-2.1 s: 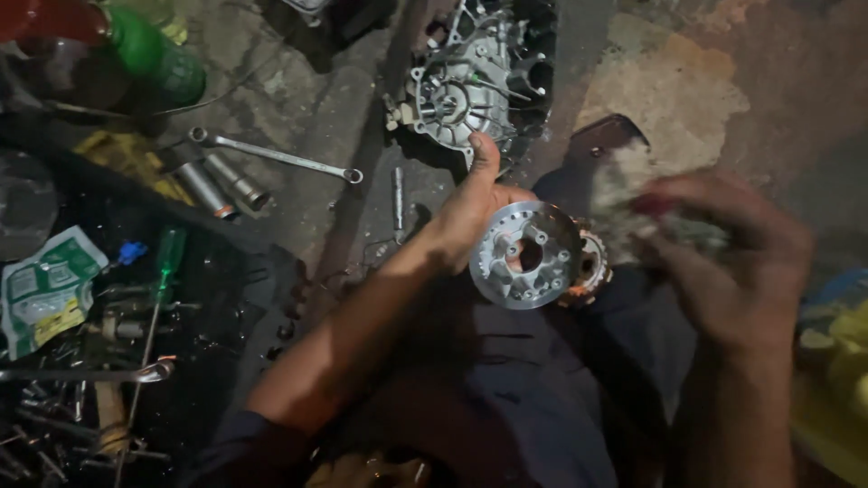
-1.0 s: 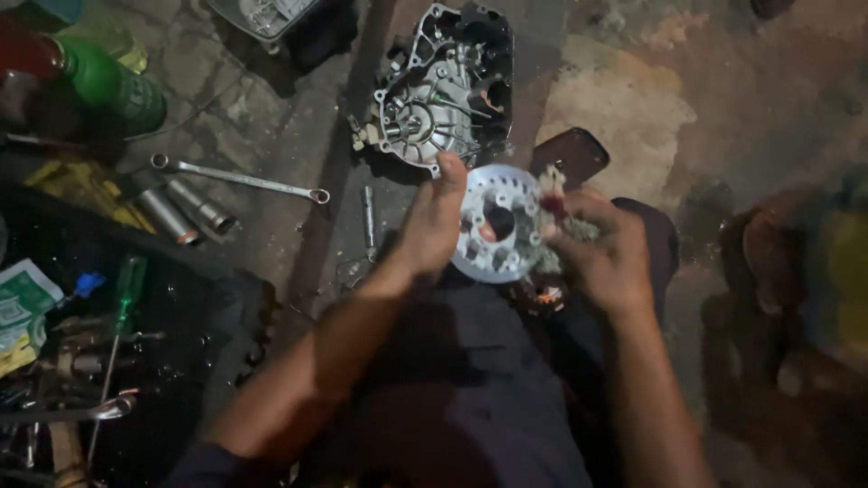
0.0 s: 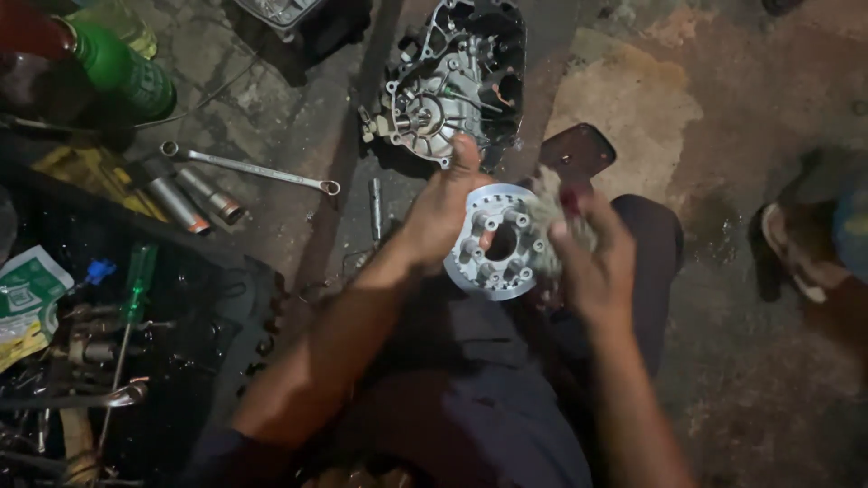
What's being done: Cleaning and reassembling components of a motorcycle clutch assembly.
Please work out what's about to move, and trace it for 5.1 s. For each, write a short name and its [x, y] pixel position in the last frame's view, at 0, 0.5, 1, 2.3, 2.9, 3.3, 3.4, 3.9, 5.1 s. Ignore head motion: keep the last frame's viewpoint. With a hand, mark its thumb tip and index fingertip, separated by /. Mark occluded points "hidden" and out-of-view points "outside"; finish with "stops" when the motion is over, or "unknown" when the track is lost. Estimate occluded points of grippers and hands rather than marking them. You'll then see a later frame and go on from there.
round silver clutch pressure plate: [498, 241] [501, 297] [525, 231] [527, 240] [511, 252] [520, 276] [510, 276] [534, 229] [572, 268]
dirty cotton waste rag: [553, 228] [538, 237] [584, 224] [615, 277] [558, 238] [581, 239] [560, 241] [622, 229] hidden
clutch hub with stacked friction plates: [562, 275] [562, 275] [562, 275] [562, 275] [562, 275] [562, 275] [562, 275] [562, 275] [543, 260]
left hand: [456, 143]/[502, 223] [501, 169]/[550, 248] [487, 173]/[518, 209] [529, 177]/[507, 218] [517, 177]/[521, 223] [531, 182]/[532, 227] [526, 181]/[521, 224] [525, 148]/[560, 168] [482, 344]/[476, 331]
right hand: [546, 237]/[550, 216] [531, 268]/[534, 241] [575, 240]/[586, 209] [652, 268]/[666, 248] [529, 293]/[553, 234] [559, 296]/[581, 242] [529, 303]/[555, 245] [684, 248]/[665, 211] [555, 305]/[587, 238]

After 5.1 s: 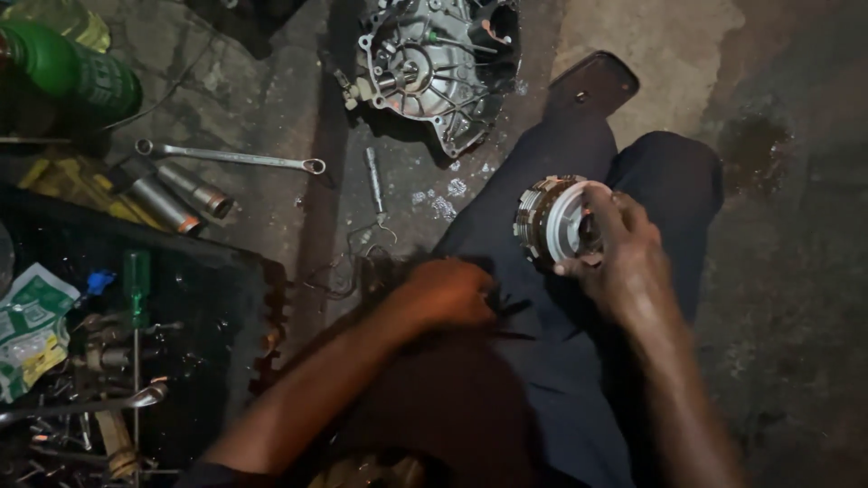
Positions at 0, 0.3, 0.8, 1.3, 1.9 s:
left hand: [485, 315]/[481, 302] [490, 316]/[489, 300] [490, 320]/[484, 301] [499, 321]/[482, 308] [504, 322]/[490, 308]
right hand: [560, 268]/[589, 192] [569, 262]/[602, 188] [560, 266]/[591, 183] [547, 256]/[573, 189] [522, 220]/[523, 169]

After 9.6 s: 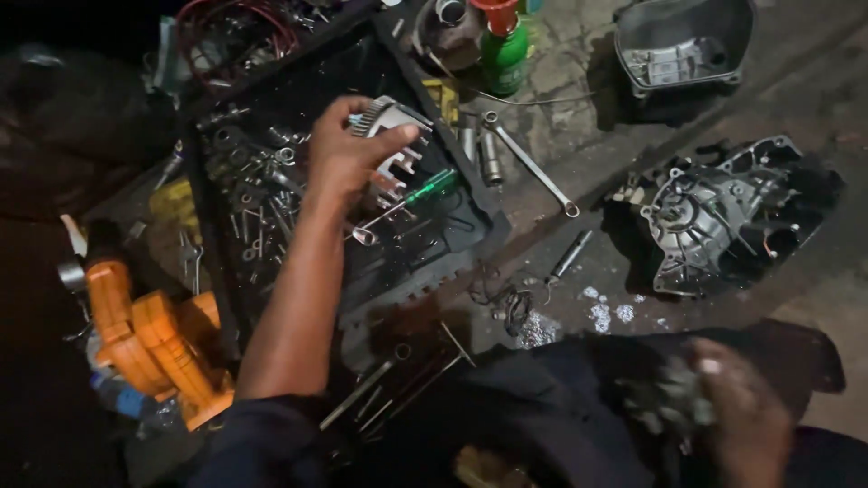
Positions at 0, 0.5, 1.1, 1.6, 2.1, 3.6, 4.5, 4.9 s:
dirty cotton waste rag: [670, 397] [639, 371] [635, 370] [730, 351] [719, 385] [728, 274] [670, 286] [683, 288]
slotted silver clutch basket with gear: [388, 146] [290, 107] [78, 23] [368, 82] [594, 127] [676, 255] [680, 296] [680, 303]
left hand: [411, 132]/[378, 103] [277, 54]/outside [221, 38]/outside [309, 25]/[345, 28] [519, 65]/[592, 68] [649, 185]/[678, 213] [660, 216]/[689, 262] [675, 228]/[698, 270]
right hand: [719, 366]/[714, 353] [619, 360]/[637, 349] [618, 364]/[635, 350] [750, 384]/[749, 345] [753, 406]/[755, 382] [711, 307]/[716, 291] [670, 328]/[669, 309] [678, 325]/[694, 301]

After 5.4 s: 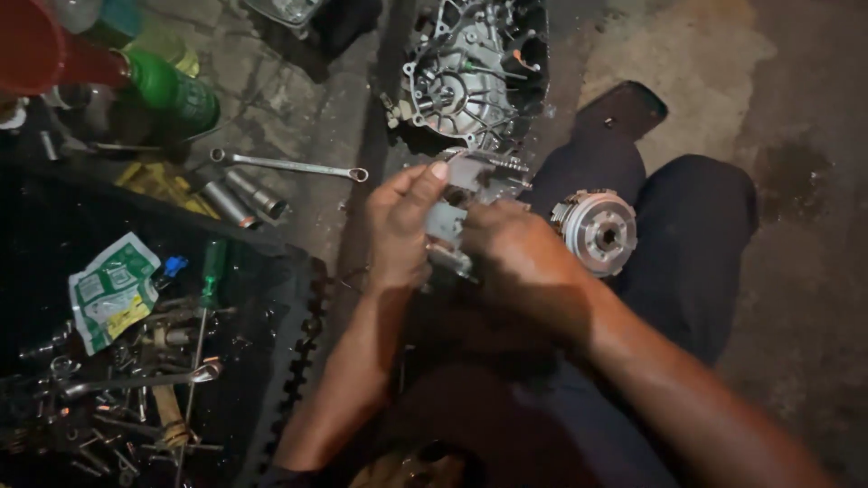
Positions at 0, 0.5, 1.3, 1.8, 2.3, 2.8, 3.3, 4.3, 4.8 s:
dirty cotton waste rag: [458, 228] [639, 157] [457, 194] [442, 203] [463, 206] [469, 216] [633, 151] [479, 195] [498, 199]
slotted silver clutch basket with gear: [471, 210] [459, 212] [449, 202] [444, 205] [449, 213] [469, 215] [459, 201] [485, 225] [475, 206]
left hand: [436, 169]/[452, 174] [397, 162]/[446, 168] [391, 174]/[404, 181] [372, 170]/[417, 165] [378, 167]/[419, 169] [401, 166]/[431, 174] [406, 161]/[438, 160] [437, 176]/[486, 184] [429, 171]/[466, 174]
right hand: [486, 261]/[469, 242] [669, 152]/[661, 116] [460, 228]/[460, 216] [455, 215]/[435, 199] [494, 233]/[498, 228] [469, 258]/[457, 237] [615, 177]/[640, 139] [503, 197]/[496, 135] [505, 215]/[503, 161]

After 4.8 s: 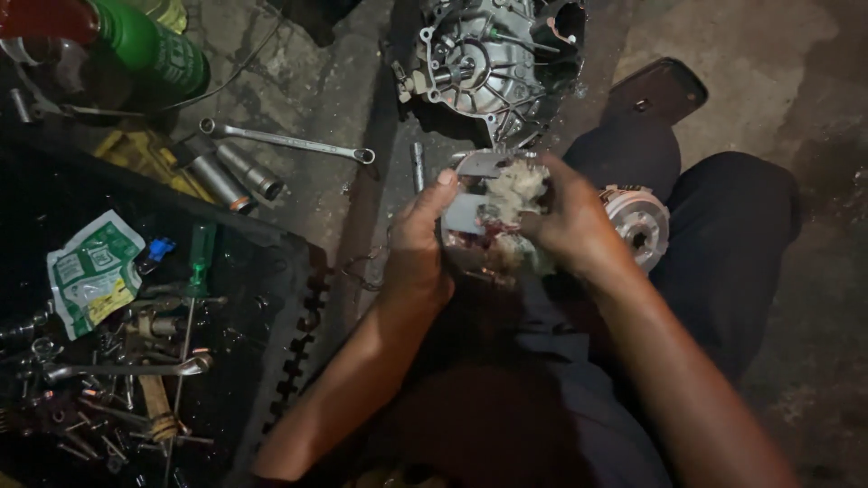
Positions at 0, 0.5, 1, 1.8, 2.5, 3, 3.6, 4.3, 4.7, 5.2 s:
dirty cotton waste rag: [515, 203] [511, 224] [524, 226] [648, 270] [650, 302] [605, 264] [635, 230] [600, 280] [631, 328] [533, 306]
slotted silver clutch basket with gear: [491, 217] [488, 230] [507, 235] [523, 230] [548, 220] [542, 210] [534, 220] [555, 234] [536, 215] [541, 238]
left hand: [441, 176]/[483, 178] [443, 180]/[470, 192] [460, 188]/[496, 200] [479, 193]/[510, 187] [518, 231]/[524, 172] [522, 202]/[523, 162] [485, 173]/[523, 175] [506, 199]/[545, 191] [502, 195]/[525, 192] [505, 202]/[542, 184]
right hand: [522, 221]/[524, 161] [533, 201]/[534, 162] [514, 284]/[514, 220] [700, 232]/[655, 222] [700, 294]/[652, 259] [635, 276]/[609, 238] [634, 274]/[631, 223] [575, 338]/[599, 263] [615, 354]/[599, 312] [554, 288]/[553, 239]

